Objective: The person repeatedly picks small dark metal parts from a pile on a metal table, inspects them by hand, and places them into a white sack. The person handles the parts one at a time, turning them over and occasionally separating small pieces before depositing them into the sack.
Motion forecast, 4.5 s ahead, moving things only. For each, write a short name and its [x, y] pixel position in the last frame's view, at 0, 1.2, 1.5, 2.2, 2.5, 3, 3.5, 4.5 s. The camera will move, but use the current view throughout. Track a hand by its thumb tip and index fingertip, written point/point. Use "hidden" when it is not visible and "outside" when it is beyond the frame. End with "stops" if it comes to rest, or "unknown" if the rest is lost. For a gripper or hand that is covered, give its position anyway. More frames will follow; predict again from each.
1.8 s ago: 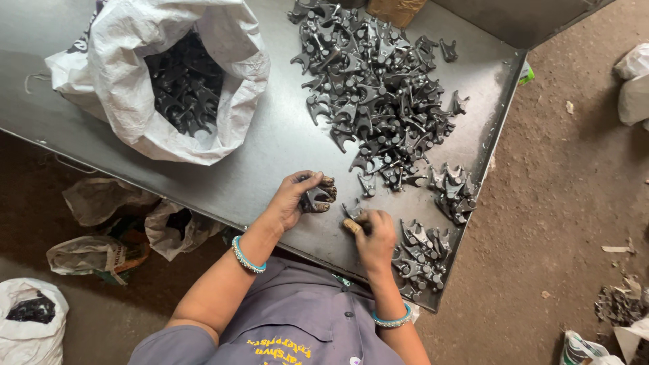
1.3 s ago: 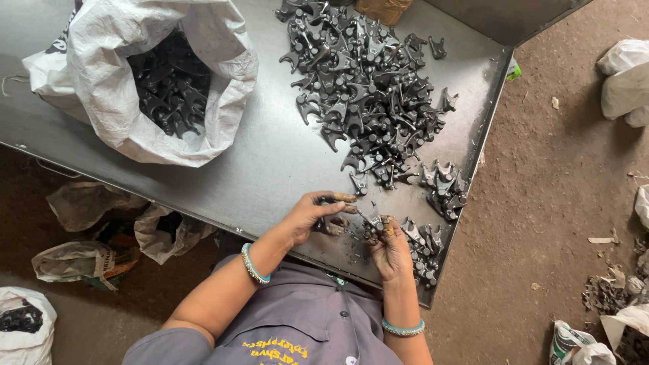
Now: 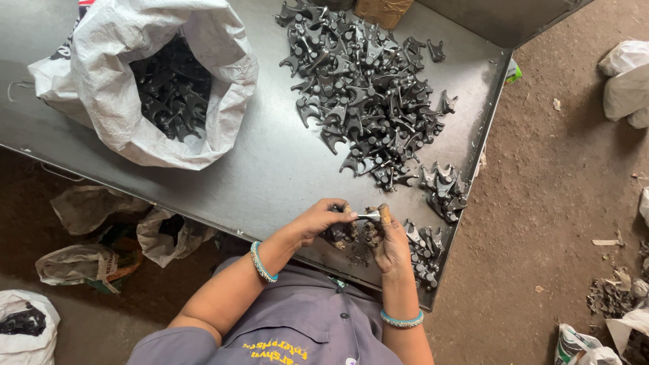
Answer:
large pile of dark metal fork parts: [365, 94] [365, 94] [365, 94] [365, 94] [365, 94] [359, 88] [349, 90] [344, 101]
dark metal fork part: hidden [387, 208] [377, 214] [376, 217] [454, 193] hidden hidden hidden
left hand: [355, 214]/[349, 218] [234, 125]/[187, 101] [333, 189]/[331, 171] [350, 210]/[353, 200] [348, 202]/[352, 185] [416, 173]/[423, 159] [376, 182]/[385, 173] [310, 196]/[298, 157]
right hand: [386, 207]/[375, 210] [383, 219]/[400, 209] [393, 219]/[384, 211] [394, 218]/[383, 214] [441, 188]/[460, 186] [442, 101]/[452, 89] [404, 119]/[409, 111] [344, 212]/[355, 204]

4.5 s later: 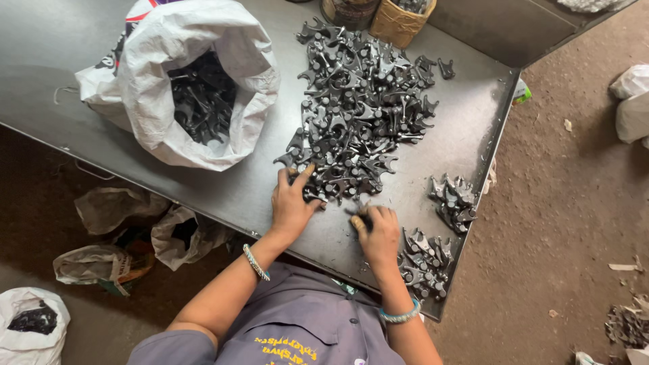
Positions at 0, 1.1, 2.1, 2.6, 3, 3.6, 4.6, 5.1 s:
dark metal fork part: [359, 214] [371, 228] hidden hidden hidden hidden hidden hidden
handful of dark metal fork parts: hidden hidden [340, 223] [341, 221] [349, 230] [347, 224] [349, 236] [304, 194]
dark metal fork part: hidden hidden [371, 238] [381, 228] [367, 223] hidden hidden hidden
dark metal fork part: hidden hidden [381, 193] [381, 193] [381, 193] [383, 212] [409, 229] hidden
left hand: [321, 203]/[311, 165] [363, 227]/[366, 209] [340, 207]/[345, 207] [344, 206]/[350, 208] [353, 205]/[363, 213] [359, 212]/[350, 198] [368, 231]/[360, 232] [319, 205]/[301, 167]
right hand: [353, 221]/[365, 213] [386, 231]/[382, 226] [362, 243]/[373, 223] [390, 230]/[391, 217] [378, 226]/[382, 215] [391, 218]/[397, 208] [397, 229]/[408, 222] [360, 214]/[374, 194]

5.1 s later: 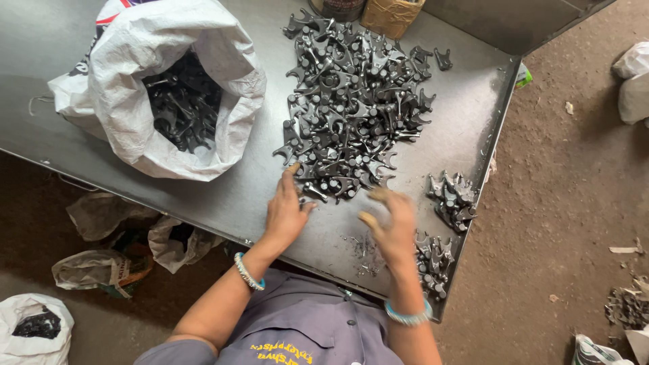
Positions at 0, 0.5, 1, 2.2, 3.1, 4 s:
handful of dark metal fork parts: [299, 195] [324, 183] [324, 215] [349, 233] [340, 227] [281, 150]
dark metal fork part: hidden [361, 203] [387, 223] hidden hidden hidden
dark metal fork part: hidden hidden hidden [384, 206] [391, 222] hidden
left hand: [315, 205]/[295, 167] [336, 188]/[325, 159] [342, 208]/[340, 202] [347, 208]/[362, 218] [337, 209]/[352, 211] [259, 119]/[279, 125]
right hand: [357, 214]/[371, 193] [350, 213]/[365, 197] [393, 222]/[387, 211] [379, 215]/[392, 201] [406, 231]/[402, 217] [376, 198]/[382, 180]

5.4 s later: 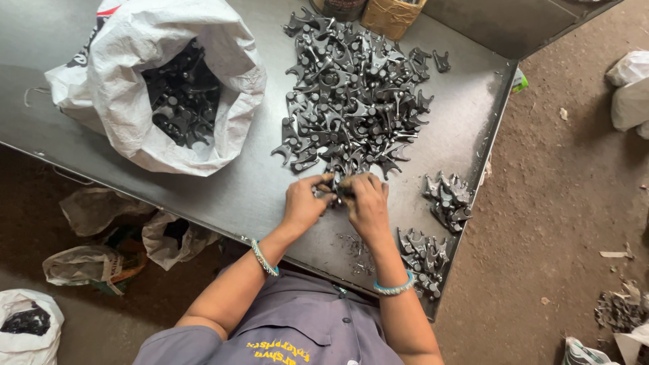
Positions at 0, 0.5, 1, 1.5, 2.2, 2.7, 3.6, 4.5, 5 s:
dark metal fork part: [346, 189] [381, 221] [369, 225] [367, 229] [443, 174] hidden hidden hidden hidden
handful of dark metal fork parts: [322, 191] [340, 213] [346, 245] [342, 243] [326, 202] [323, 208] [349, 246] [311, 217] [329, 228]
dark metal fork part: hidden hidden hidden hidden [375, 190] [376, 192] [372, 224] hidden hidden
dark metal fork part: hidden hidden hidden hidden hidden hidden hidden [367, 226] [384, 231]
left hand: [334, 196]/[331, 175] [360, 214]/[356, 204] [360, 221]/[364, 221] [361, 224]/[359, 223] [345, 210]/[336, 186] [343, 210]/[335, 190] [363, 218]/[366, 227] [317, 192]/[323, 200] [340, 215]/[346, 209]
right hand: [349, 199]/[346, 184] [400, 231]/[403, 216] [384, 228]/[378, 217] [372, 234]/[373, 226] [426, 170]/[441, 168] [366, 199]/[380, 183] [387, 227]/[380, 220] [361, 234]/[376, 218] [394, 238]/[385, 226]

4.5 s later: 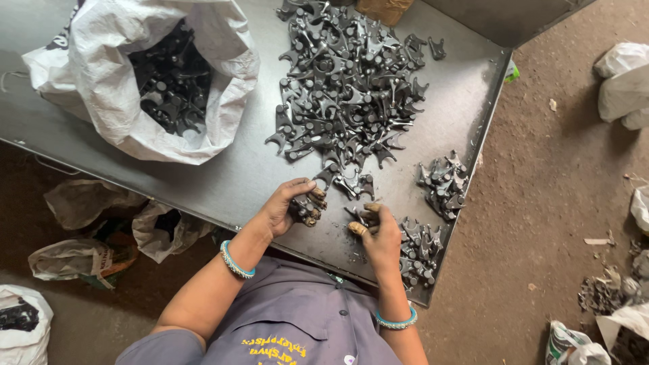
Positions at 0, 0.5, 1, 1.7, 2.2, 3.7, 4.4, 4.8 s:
handful of dark metal fork parts: [305, 207] [324, 218] [333, 227] [341, 199] [340, 200] hidden hidden hidden
dark metal fork part: [362, 216] [378, 220] [377, 213] hidden hidden hidden hidden hidden
dark metal fork part: hidden hidden hidden hidden hidden [364, 217] [347, 216] [350, 217]
left hand: [312, 182]/[318, 190] [334, 205]/[341, 199] [334, 191]/[350, 208] [324, 178]/[351, 179] [328, 180]/[350, 180] [350, 221]/[350, 204] [337, 207]/[336, 209] [338, 213]/[340, 205]
right hand: [355, 224]/[370, 208] [388, 227]/[379, 215] [360, 212]/[365, 198] [334, 223]/[350, 205] [339, 227]/[348, 217] [377, 226]/[380, 210] [361, 220]/[356, 218] [353, 226]/[364, 208]

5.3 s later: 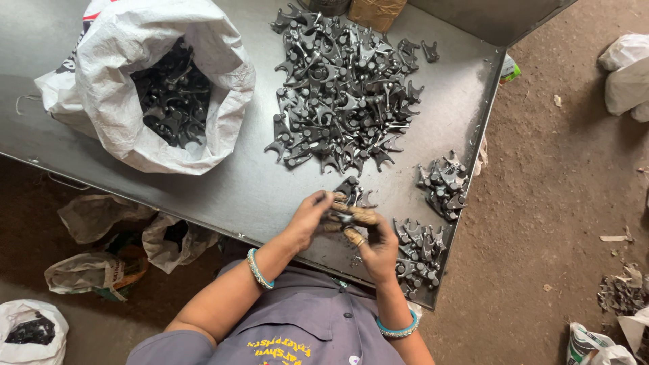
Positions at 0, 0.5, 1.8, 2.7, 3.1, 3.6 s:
handful of dark metal fork parts: hidden [334, 191] [318, 201] [339, 213] [339, 188] [196, 71]
left hand: [332, 193]/[340, 197] [341, 191]/[341, 176] [317, 171]/[332, 183] [350, 181]/[361, 187] [351, 152]/[360, 155] [211, 57]/[178, 60]
right hand: [350, 231]/[360, 213] [357, 224]/[363, 204] [363, 230]/[359, 211] [386, 197]/[376, 195] [353, 154]/[357, 142] [336, 142]/[343, 128]

